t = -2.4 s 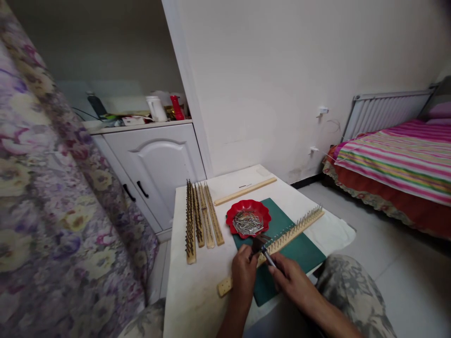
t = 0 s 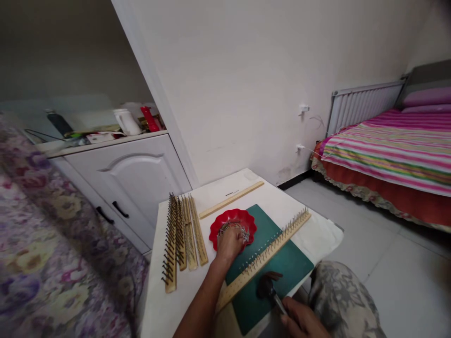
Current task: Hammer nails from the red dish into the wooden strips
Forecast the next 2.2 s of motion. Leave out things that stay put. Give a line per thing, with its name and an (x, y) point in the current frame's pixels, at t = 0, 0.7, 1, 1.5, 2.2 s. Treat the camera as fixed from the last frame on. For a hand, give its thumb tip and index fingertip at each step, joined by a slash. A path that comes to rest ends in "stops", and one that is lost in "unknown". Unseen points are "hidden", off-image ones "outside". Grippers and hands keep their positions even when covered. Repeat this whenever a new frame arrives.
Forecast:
steel nail: hidden (238, 287) (242, 280) (244, 276) (245, 278)
left hand: (240, 237)/(241, 241) (236, 287)/(239, 292) (238, 283)/(243, 288) (239, 279)/(244, 285) (241, 280)/(245, 285)
right hand: (279, 316)/(277, 319) (277, 322)/(282, 334) (276, 322)/(282, 334) (278, 323)/(281, 334) (276, 322)/(278, 331)

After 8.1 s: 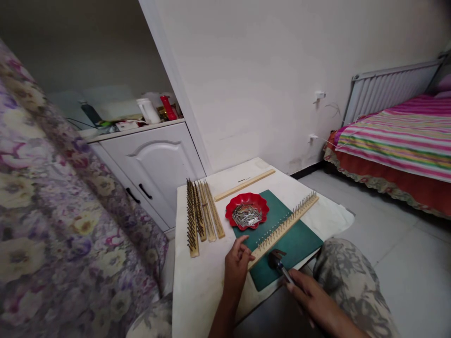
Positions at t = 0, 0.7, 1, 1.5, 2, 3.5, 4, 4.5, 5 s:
claw hammer: (282, 269) (282, 269) (282, 268) (282, 269) (263, 250) hidden hidden hidden (282, 270)
left hand: (249, 248)/(249, 238) (252, 247)/(252, 248) (252, 249)/(253, 249) (254, 249)/(254, 252) (253, 251)/(255, 258) (250, 222)/(251, 224) (248, 221)/(251, 222) (248, 218)/(251, 220) (255, 239)/(255, 229)
right hand: (285, 282)/(285, 291) (283, 284)/(283, 291) (284, 284)/(285, 293) (284, 285)/(284, 292) (265, 263)/(265, 270) unknown

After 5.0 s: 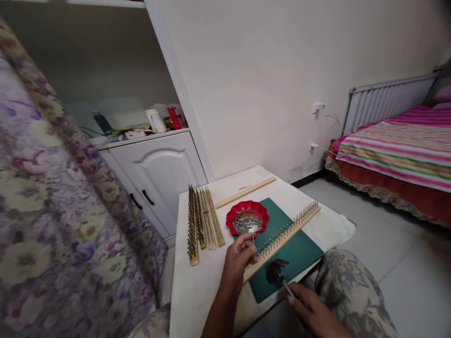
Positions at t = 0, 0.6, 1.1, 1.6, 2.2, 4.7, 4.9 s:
claw hammer: (283, 280) (282, 281) (283, 281) (282, 280) (266, 260) (283, 277) (283, 278)
steel nail: (254, 243) (251, 258) (256, 259) (256, 260) (257, 260) hidden hidden
steel nail: hidden hidden hidden hidden hidden (246, 229) (240, 247)
left hand: (255, 247)/(255, 237) (253, 259)/(249, 257) (255, 260)/(256, 263) (257, 261)/(257, 265) (255, 262)/(256, 270) (244, 231)/(247, 233) (236, 250)/(240, 252)
right hand: (284, 294)/(287, 306) (283, 295)/(285, 305) (284, 296)/(285, 305) (284, 294)/(289, 306) (270, 274)/(273, 285) (288, 294)/(282, 291) (287, 294)/(284, 298)

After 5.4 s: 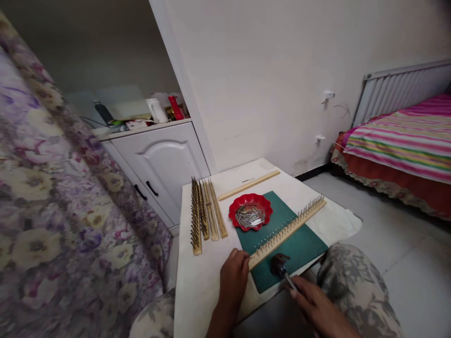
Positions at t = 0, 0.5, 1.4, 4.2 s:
left hand: (246, 259)/(251, 262) (248, 256)/(252, 262) (254, 255)/(254, 261) (253, 219)/(255, 221)

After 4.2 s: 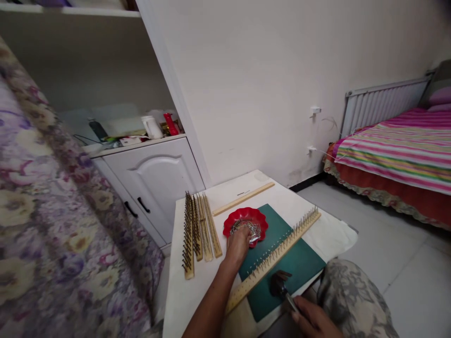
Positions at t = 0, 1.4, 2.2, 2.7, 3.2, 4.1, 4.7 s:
claw hammer: (286, 294) (287, 297) (286, 297) (284, 299) (265, 289) (289, 295) hidden
wooden strip partly studded with nails: (276, 256) (276, 256) (276, 256) (276, 256) (276, 256) (274, 261) (280, 247)
left hand: (249, 237)/(251, 238) (247, 288)/(251, 294) (250, 283)/(253, 290) (252, 283)/(254, 289) (250, 286)/(252, 294) (244, 301)/(243, 291) (247, 281)/(249, 275)
right hand: (290, 311)/(287, 319) (289, 314)/(289, 326) (289, 315)/(289, 326) (287, 315)/(291, 330) (267, 303)/(273, 316) (293, 313)/(291, 322) unknown

